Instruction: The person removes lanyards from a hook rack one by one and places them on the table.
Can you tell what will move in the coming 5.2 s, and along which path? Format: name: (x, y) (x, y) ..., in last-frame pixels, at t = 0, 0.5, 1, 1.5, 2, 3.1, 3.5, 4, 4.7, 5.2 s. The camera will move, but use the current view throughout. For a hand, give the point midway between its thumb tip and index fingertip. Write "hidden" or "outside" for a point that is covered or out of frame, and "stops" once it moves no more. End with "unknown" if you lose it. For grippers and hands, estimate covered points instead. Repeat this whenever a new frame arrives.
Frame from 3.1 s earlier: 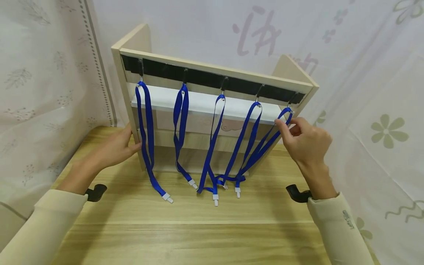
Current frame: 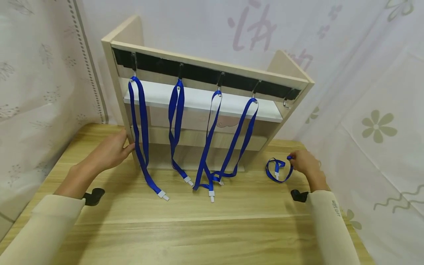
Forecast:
blue lanyard with white clip: (240, 140) (240, 140) (240, 140) (237, 141) (244, 146) (257, 176) (246, 185) (248, 192) (242, 191) (242, 191)
right hand: (283, 161) (278, 158) (265, 132) (247, 107) (261, 108) (282, 144) (265, 182) (254, 189) (242, 169) (214, 111)

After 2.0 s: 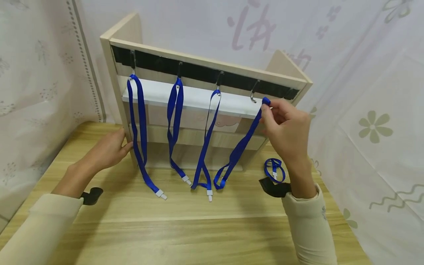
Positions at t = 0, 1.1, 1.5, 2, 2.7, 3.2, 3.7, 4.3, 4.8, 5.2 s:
blue lanyard with white clip: (242, 145) (256, 176) (245, 185) (246, 191) (240, 190) stops
blue lanyard with white clip: (206, 145) (206, 145) (206, 145) (206, 145) (206, 145) (206, 145) (206, 145) (209, 192) (208, 191) (201, 194)
right hand: (260, 108) (280, 143) (262, 181) (252, 188) (240, 169) (213, 111) (211, 104) (223, 167) (207, 173) (203, 199)

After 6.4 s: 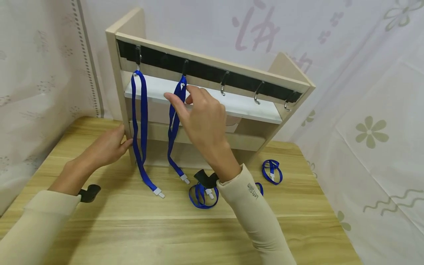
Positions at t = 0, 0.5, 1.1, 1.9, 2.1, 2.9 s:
blue lanyard with white clip: (174, 129) (173, 129) (175, 133) (177, 183) (183, 180) (169, 178)
right hand: (171, 94) (174, 92) (172, 95) (187, 149) (186, 143) (174, 188)

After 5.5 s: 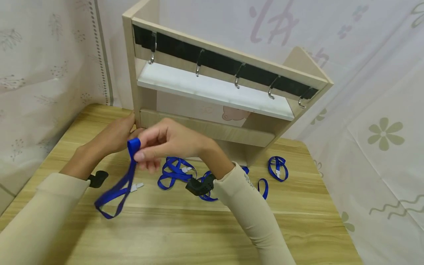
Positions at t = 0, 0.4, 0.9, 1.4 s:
blue lanyard with white clip: (123, 185) (139, 190) (124, 195) (124, 194)
right hand: (132, 158) (134, 162) (122, 206) (124, 205)

